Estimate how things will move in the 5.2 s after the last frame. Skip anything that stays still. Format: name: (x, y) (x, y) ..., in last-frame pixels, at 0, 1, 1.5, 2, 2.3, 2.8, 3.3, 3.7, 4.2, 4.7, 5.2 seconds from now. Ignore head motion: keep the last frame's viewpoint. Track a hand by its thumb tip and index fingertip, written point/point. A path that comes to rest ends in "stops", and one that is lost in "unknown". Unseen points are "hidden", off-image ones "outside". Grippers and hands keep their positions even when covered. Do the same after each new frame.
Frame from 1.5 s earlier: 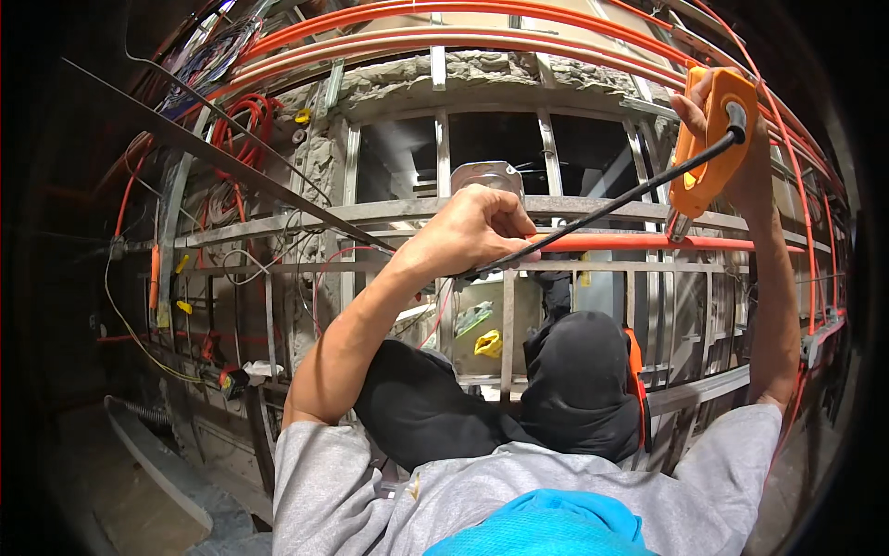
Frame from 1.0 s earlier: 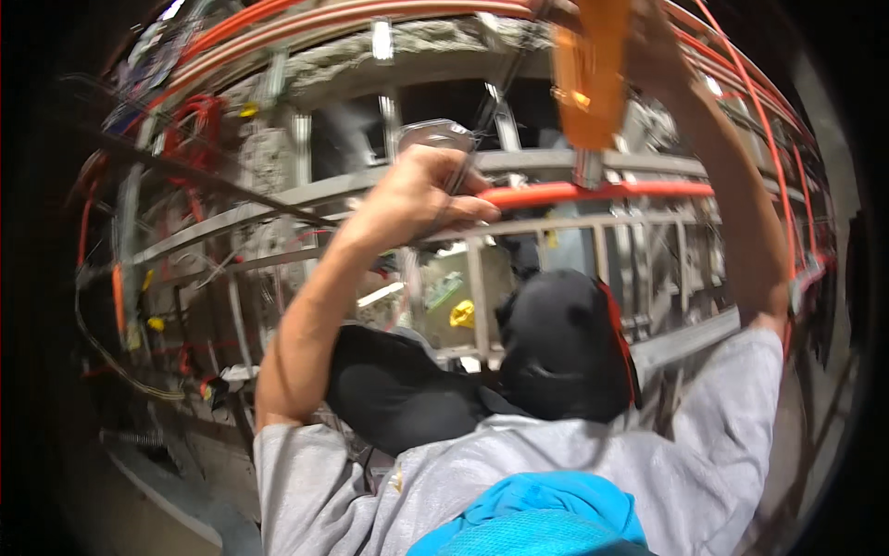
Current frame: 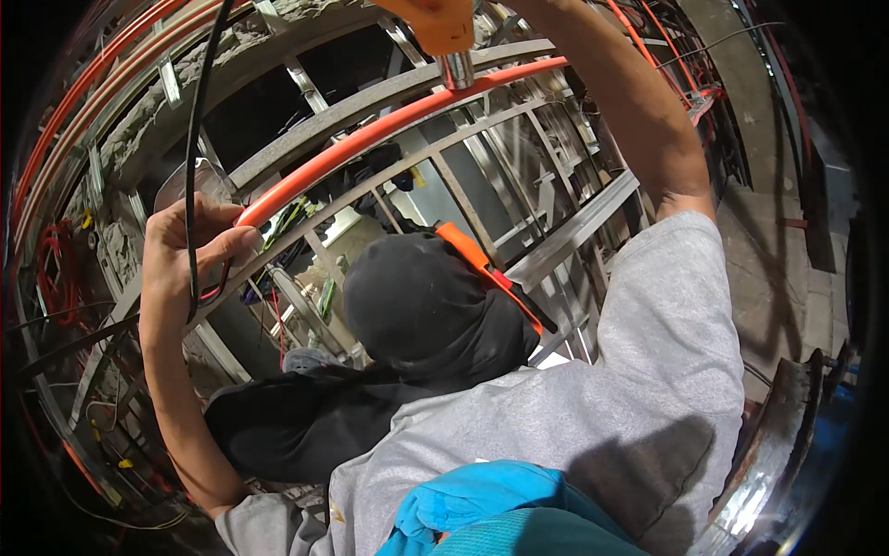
yellow-orange heat gun: (438, 19) (471, 33) (488, 34) (514, 57) (572, 83) (608, 166) (573, 177) (547, 169) (502, 203) (519, 192) (511, 168)
orange conduit pipe: (389, 125) (392, 124) (361, 142) (354, 137) (373, 127) (412, 104) (405, 108) (376, 114) (384, 96) (416, 85) (443, 79)
left hand: (252, 231)/(240, 219) (257, 232)/(244, 221) (272, 233)/(263, 220) (265, 232)/(256, 216) (263, 237)/(255, 220) (266, 224)/(258, 205) (263, 223)/(257, 210) (270, 217)/(260, 203) (257, 215)/(252, 200) (252, 200)/(249, 187) (246, 202)/(242, 185)
right hand: outside (439, 46)/(471, 4) (517, 111)/(505, 40) (553, 104)/(558, 75) (589, 170)/(632, 145) (610, 227)/(655, 210) (568, 229)/(602, 196) (554, 203)/(575, 176) (537, 222)/(513, 219) (534, 223)/(513, 216) (499, 203)/(486, 214)

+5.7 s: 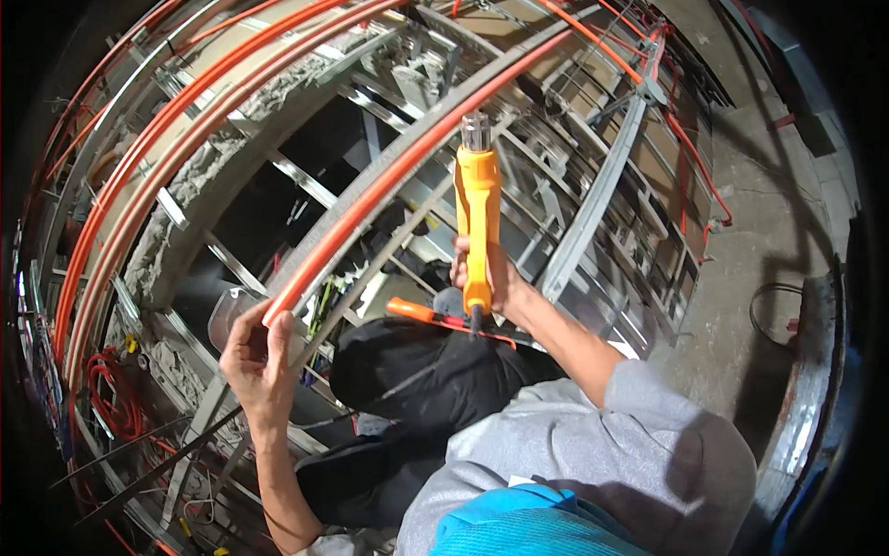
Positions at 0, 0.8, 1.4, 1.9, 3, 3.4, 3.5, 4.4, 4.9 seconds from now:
yellow-orange heat gun: (478, 208) (478, 215) (484, 215) (462, 236) (439, 262) (454, 255) (455, 252) (487, 210) (495, 221)
orange conduit pipe: (403, 164) (367, 199) (357, 209) (360, 203) (357, 199) (372, 187) (376, 182) (383, 175) (378, 181)
left hand: (283, 315)/(276, 301) (294, 312)/(286, 296) (297, 315)/(286, 296) (279, 319)/(265, 298) (275, 316)/(261, 300) stops
right hand: (461, 241)/(464, 246) (473, 244)/(471, 253) (490, 243)/(485, 257) (466, 269)/(463, 278) (464, 314)/(469, 307) (472, 307)/(474, 300) (474, 304)/(477, 297) (484, 246)/(487, 251) (493, 266)/(492, 273)

